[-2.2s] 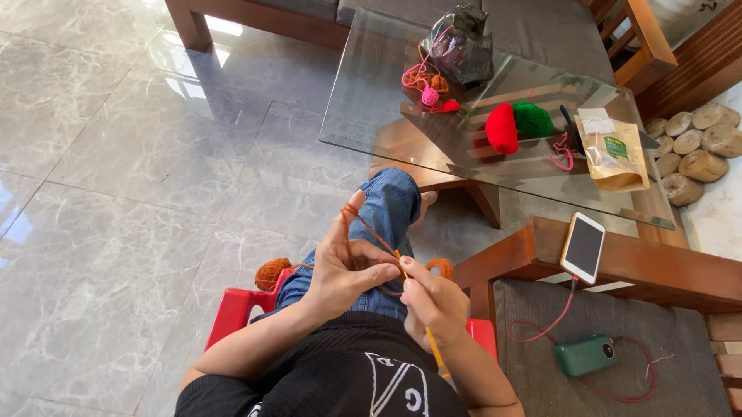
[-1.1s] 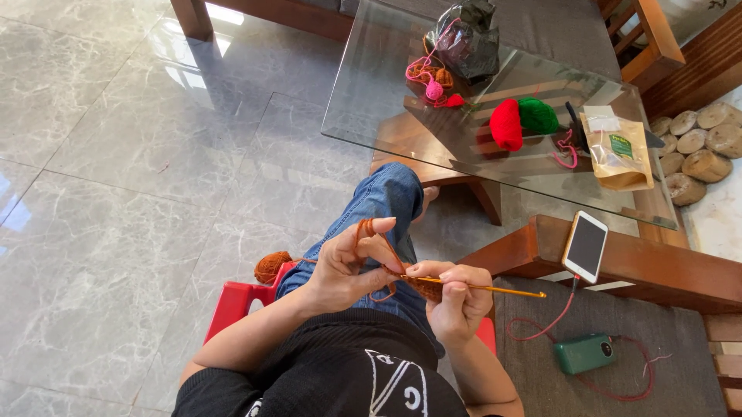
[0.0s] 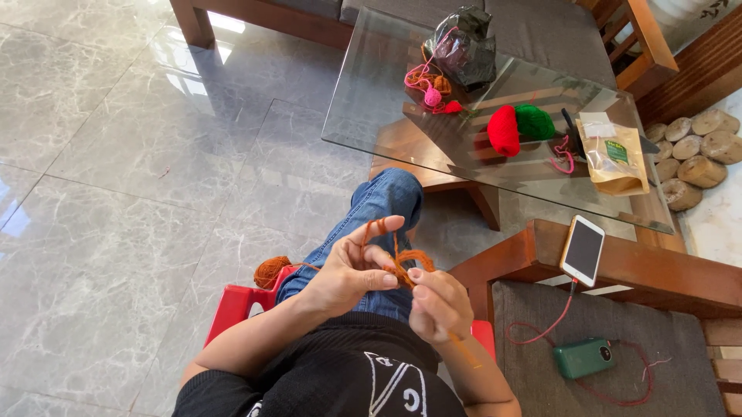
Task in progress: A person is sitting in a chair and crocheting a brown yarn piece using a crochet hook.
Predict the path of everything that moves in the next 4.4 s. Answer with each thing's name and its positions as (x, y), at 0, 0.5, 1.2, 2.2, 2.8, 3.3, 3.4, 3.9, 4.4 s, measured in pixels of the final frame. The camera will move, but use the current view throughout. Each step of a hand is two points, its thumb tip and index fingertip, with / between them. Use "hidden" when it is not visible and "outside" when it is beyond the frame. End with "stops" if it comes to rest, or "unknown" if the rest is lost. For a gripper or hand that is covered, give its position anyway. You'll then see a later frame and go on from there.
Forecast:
golden crochet hook: (441, 315) (467, 282) (482, 267) (416, 308) (457, 304) (458, 271) (453, 263) (449, 264) (431, 309)
brown crocheted yarn piece: (408, 268) (419, 287) (448, 293) (424, 272) (403, 281) (382, 293) (396, 290) (417, 281) (414, 277)
left hand: (397, 285)/(395, 220) (397, 274)/(395, 224) (387, 289)/(361, 291) (403, 282)/(389, 212) (397, 274)/(395, 220) (387, 287)/(400, 242) stops
right hand: (411, 301)/(412, 291) (449, 274)/(443, 276) (484, 262)/(470, 269) (407, 285)/(406, 286) (441, 293)/(435, 287) (454, 274)/(436, 274) (452, 261)/(437, 266) (443, 261)/(431, 263) (420, 296)/(423, 291)

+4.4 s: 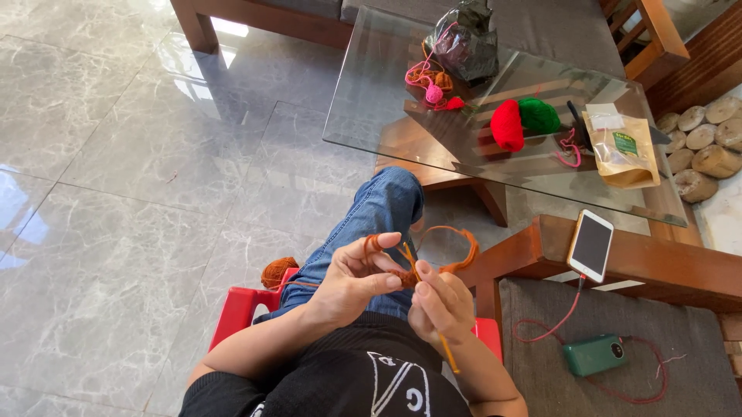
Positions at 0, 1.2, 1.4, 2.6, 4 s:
golden crochet hook: (430, 308) (474, 287) (458, 311) (465, 274) (425, 309)
brown crocheted yarn piece: (413, 276) (422, 288) (419, 273) (418, 291) (398, 279)
left hand: (397, 280)/(398, 238) (396, 280)/(404, 253) (399, 276)/(402, 248) (394, 272)/(383, 263) (400, 281)/(367, 212)
right hand: (419, 295)/(422, 290) (455, 282)/(445, 279) (431, 298)/(429, 286) (455, 271)/(445, 270) (407, 289)/(405, 284)

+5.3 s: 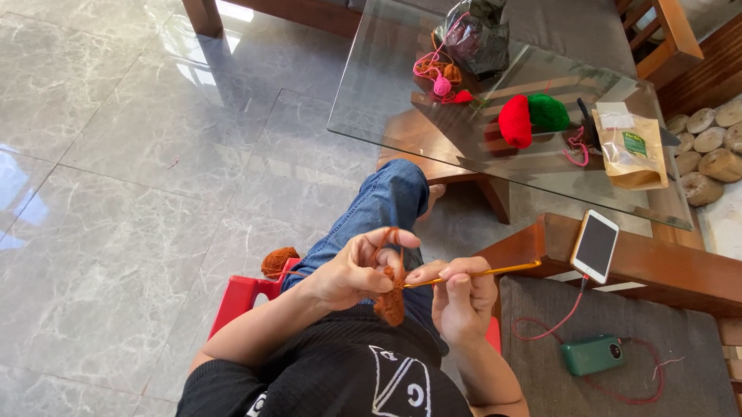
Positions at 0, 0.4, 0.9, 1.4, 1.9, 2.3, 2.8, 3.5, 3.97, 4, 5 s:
golden crochet hook: (471, 276) (446, 260) (468, 273) (433, 296) (471, 256) (476, 268) (475, 265) (447, 318) (471, 262) (472, 263) (440, 326)
brown crocheted yarn piece: (390, 299) (415, 280) (422, 281) (417, 279) (426, 282) (429, 288) (428, 289) (419, 283) (422, 283) (422, 283) (435, 269)
left hand: (393, 284)/(414, 244) (409, 268)/(400, 229) (408, 277)/(400, 220) (403, 275)/(406, 221) (409, 276)/(409, 228) (410, 281)/(412, 237) (403, 282)/(412, 242) (402, 268)/(400, 250) (402, 273)/(406, 233) (401, 273)/(406, 234) (400, 264)/(400, 245)
right hand: (463, 277)/(446, 276) (445, 256)/(428, 261) (455, 267)/(445, 265) (434, 288)/(433, 280) (473, 254)/(458, 254) (470, 267)/(458, 265) (464, 266)/(448, 263) (427, 302)/(430, 292) (471, 262)/(457, 262) (471, 263)/(457, 262) (419, 303)/(423, 293)

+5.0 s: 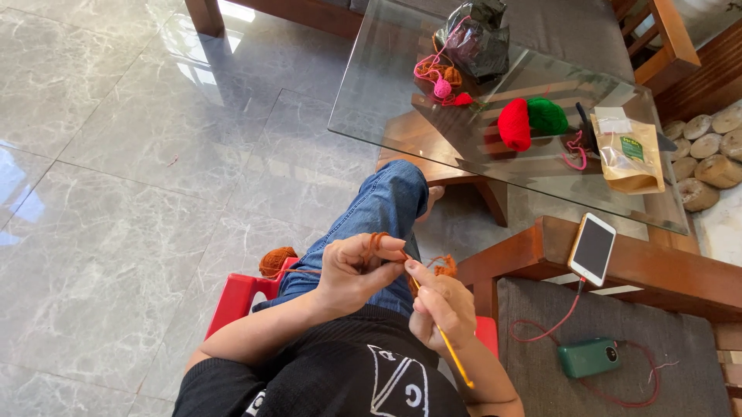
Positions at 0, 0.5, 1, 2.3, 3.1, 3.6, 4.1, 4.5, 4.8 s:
golden crochet hook: (441, 328) (418, 322) (461, 292) (480, 281) (473, 301) (469, 303) (425, 303) (473, 293) (464, 268)
brown crocheted yarn piece: (436, 271) (441, 269) (419, 277) (430, 285) (426, 281) (422, 279) (421, 268) (421, 279) (419, 281)
left hand: (401, 265)/(401, 246) (403, 264)/(397, 238) (404, 269)/(397, 221) (406, 275)/(406, 244) (407, 273)/(402, 229) (403, 269)/(407, 234) (407, 269)/(405, 227) (404, 265)/(400, 232) (407, 270)/(399, 240)
right hand: (420, 305)/(425, 294) (407, 287)/(409, 279) (442, 279)/(435, 271) (466, 278)/(456, 274) (452, 286)/(444, 279) (448, 286)/(441, 277) (413, 287)/(409, 278) (457, 282)/(447, 278) (453, 263)/(445, 265)

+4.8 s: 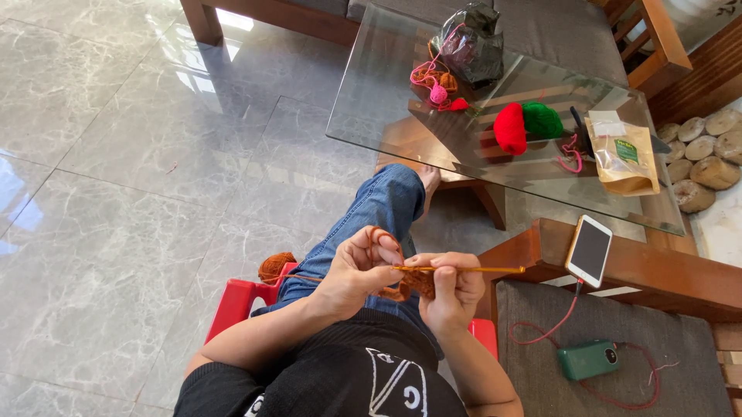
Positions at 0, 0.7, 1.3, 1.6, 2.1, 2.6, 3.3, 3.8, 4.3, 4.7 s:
golden crochet hook: (459, 269) (418, 303) (467, 294) (470, 267) (443, 265) (428, 251) (426, 316) (457, 262) (468, 302) (427, 330)
brown crocheted yarn piece: (415, 283) (427, 271) (413, 282) (399, 295) (396, 290) (405, 282) (431, 265) (419, 287) (420, 288) (426, 272)
left hand: (403, 272)/(395, 243) (401, 274)/(370, 212) (404, 277)/(387, 200) (395, 283)/(407, 221) (398, 267)/(388, 231) (394, 260)/(391, 234) (406, 279)/(399, 222) (403, 280)/(402, 237) (401, 271)/(396, 245) (401, 273)/(394, 244)
right hand: (448, 264)/(440, 266) (404, 281)/(407, 279) (451, 290)/(438, 281) (462, 267)/(448, 268) (437, 263)/(422, 264) (422, 248)/(408, 256) (408, 297)/(410, 285) (460, 263)/(442, 263) (450, 295)/(445, 285) (411, 309)/(413, 295)

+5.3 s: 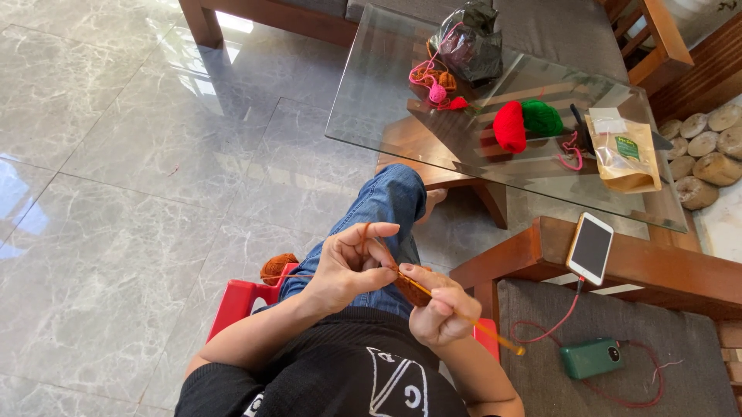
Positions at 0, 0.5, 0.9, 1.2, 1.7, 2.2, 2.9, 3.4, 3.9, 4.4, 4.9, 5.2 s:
golden crochet hook: (460, 313) (438, 299) (420, 311) (440, 308) (468, 291) (464, 265) (473, 280) (462, 312) (471, 287) (460, 313) (443, 287) (448, 271)
brown crocheted yarn piece: (413, 290) (405, 279) (422, 271) (408, 282) (412, 292) (409, 298) (410, 297) (410, 296) (408, 300) (411, 299) (398, 293) (398, 291)
left hand: (395, 271)/(397, 230) (401, 284)/(404, 237) (402, 281)/(396, 222) (399, 284)/(400, 223) (398, 275)/(400, 239) (398, 291)/(404, 259) (395, 279)/(403, 263) (408, 285)/(411, 243) (397, 282)/(410, 250) (411, 289)/(413, 251) (409, 289)/(400, 226) (405, 288)/(398, 228)
right hand: (445, 307)/(441, 293) (418, 284)/(416, 281) (410, 290)/(411, 286) (427, 293)/(421, 284) (453, 285)/(446, 276) (461, 265)/(449, 268) (463, 274)/(448, 279) (442, 306)/(438, 294) (456, 283)/(435, 288) (440, 306)/(435, 294) (421, 282)/(425, 277) (434, 266)/(435, 266)

